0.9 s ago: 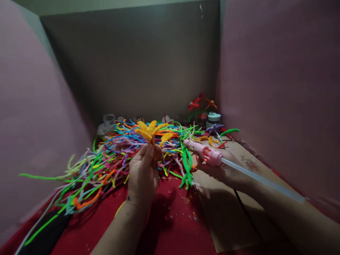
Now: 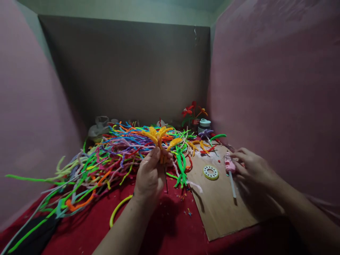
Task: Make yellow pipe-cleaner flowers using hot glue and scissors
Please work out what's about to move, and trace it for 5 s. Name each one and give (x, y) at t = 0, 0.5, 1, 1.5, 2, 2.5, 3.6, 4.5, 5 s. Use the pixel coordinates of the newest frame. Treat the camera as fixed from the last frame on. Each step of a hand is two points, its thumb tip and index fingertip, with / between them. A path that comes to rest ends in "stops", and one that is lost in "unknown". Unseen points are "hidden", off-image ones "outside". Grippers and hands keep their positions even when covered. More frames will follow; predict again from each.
yellow pipe-cleaner flower: (160, 138) (173, 144) (180, 144) (181, 146) (183, 146) (185, 148) (178, 146) (184, 153) (186, 158)
pink hot glue gun: (230, 165) (237, 167) stops
left hand: (161, 148)/(165, 152) (173, 152)/(180, 157) (177, 154)/(183, 162) (179, 155)/(185, 164) (182, 157)/(187, 167) (182, 159)/(186, 170) (177, 156)/(181, 166) (181, 163)/(176, 146) (169, 160)/(173, 160)
right hand: (229, 161)/(225, 160) (180, 157)/(181, 158) (185, 158)/(181, 158) (182, 155)/(179, 157) (183, 155)/(182, 154) (182, 157)/(177, 162) (177, 158)/(177, 169) (182, 164)/(179, 174) (184, 167)/(180, 182)

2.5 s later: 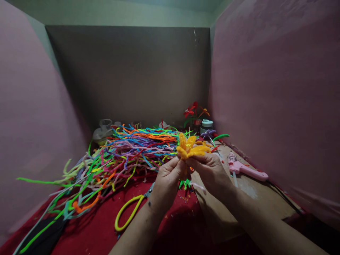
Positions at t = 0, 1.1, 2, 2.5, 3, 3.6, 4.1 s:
yellow pipe-cleaner flower: (188, 149) (181, 147) (187, 155) (189, 159) (188, 158) (185, 152) (183, 151)
left hand: (185, 160)/(190, 172) (180, 158)/(184, 168) (184, 164)/(179, 148) (172, 161)/(176, 161) (171, 161)/(169, 151) (187, 161)/(187, 163) (188, 163)/(190, 171)
right hand: (185, 159)/(181, 163) (181, 159)/(180, 171) (186, 166)/(182, 176) (188, 169)/(184, 184) (191, 165)/(188, 180) (190, 161)/(185, 166) (191, 161)/(193, 159)

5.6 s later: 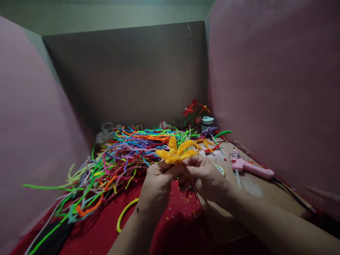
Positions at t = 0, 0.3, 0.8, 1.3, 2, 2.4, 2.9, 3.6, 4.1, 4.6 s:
yellow pipe-cleaner flower: (176, 154) (152, 145) (158, 145) (157, 146) (167, 149) (169, 150) (181, 155) (184, 155) (185, 156) (189, 154)
small round white and yellow spool: (219, 171) (219, 171) (211, 173) (179, 153) (195, 169) hidden hidden hidden hidden hidden
left hand: (185, 166)/(187, 166) (164, 152)/(163, 152) (166, 153)/(168, 153) (165, 154)/(167, 147) (175, 158)/(179, 156) (176, 157)/(179, 157) (189, 164)/(192, 163) (190, 167)/(194, 172) (190, 168)/(191, 176) (189, 167)/(192, 172)
right hand: (184, 169)/(185, 169) (201, 159)/(195, 154) (210, 170)/(200, 155) (183, 160)/(178, 144) (191, 165)/(185, 167) (186, 161)/(189, 167) (189, 161)/(191, 168) (186, 165)/(189, 171) (186, 166)/(185, 169) (188, 165)/(186, 165)

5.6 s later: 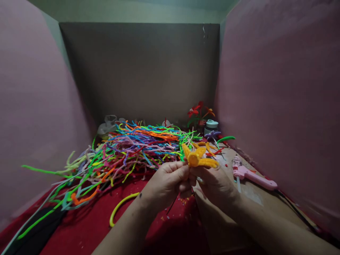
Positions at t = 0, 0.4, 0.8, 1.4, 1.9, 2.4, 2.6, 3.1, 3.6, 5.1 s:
yellow pipe-cleaner flower: (196, 158) (196, 152) (194, 153) (193, 154) (192, 151) (192, 154) (192, 154) (190, 153) (190, 152) (199, 154)
left hand: (192, 166)/(191, 182) (191, 168)/(190, 159) (187, 171)/(192, 166) (190, 165)/(187, 171) (190, 169)/(191, 172) (191, 165)/(192, 173) (193, 166)/(192, 179) (190, 166)/(191, 174) (188, 165)/(188, 172) (194, 170)/(196, 185)
right hand: (191, 167)/(192, 171) (191, 161)/(190, 162) (188, 163)/(190, 169) (193, 165)/(191, 159) (190, 162)/(189, 156) (194, 166)/(193, 165) (195, 164)/(194, 164) (192, 163)/(189, 155) (191, 162)/(188, 159) (197, 166)/(188, 167)

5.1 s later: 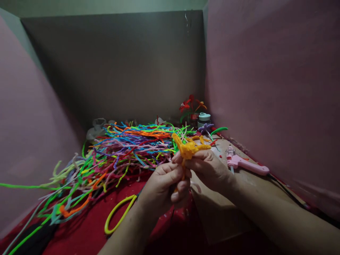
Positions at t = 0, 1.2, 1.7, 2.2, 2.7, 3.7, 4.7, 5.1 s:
yellow pipe-cleaner flower: (187, 149) (182, 155) (180, 164) (181, 155) (181, 156) (190, 161) (187, 169) (187, 168)
left hand: (183, 167)/(186, 182) (173, 160)/(170, 155) (171, 162)/(170, 164) (168, 163)/(171, 155) (166, 166)/(174, 160) (169, 147)/(171, 146) (157, 154)/(153, 172) (170, 173)/(166, 183)
right hand: (186, 162)/(177, 164) (180, 165)/(174, 161) (181, 176)/(177, 182) (180, 164)/(175, 167) (183, 162)/(181, 171) (190, 165)/(193, 178) (190, 174)/(196, 187) (189, 173)/(198, 187)

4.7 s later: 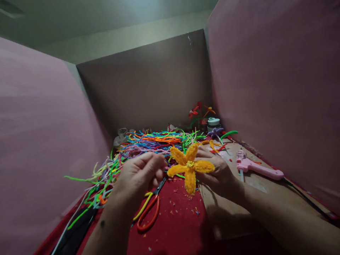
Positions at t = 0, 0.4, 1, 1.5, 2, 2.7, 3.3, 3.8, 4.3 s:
yellow pipe-cleaner flower: (190, 166) (190, 166) (190, 159) (191, 162) (189, 165) (194, 154) (196, 149) (190, 148) (188, 151)
left hand: (166, 154)/(164, 168) (176, 169)/(174, 177) (187, 180)/(192, 175) (196, 181)/(204, 160) (182, 178)/(188, 148) (185, 173)/(165, 137) (189, 163)/(194, 165) (191, 159)/(191, 162) (189, 165)/(190, 167)
right hand: (192, 170)/(198, 181) (193, 171)/(200, 182) (191, 166)/(190, 176) (191, 171)/(191, 180) (191, 171)/(190, 181) (194, 160)/(190, 160) (193, 153)/(188, 152) (192, 155)/(188, 154) (190, 156)/(193, 166)

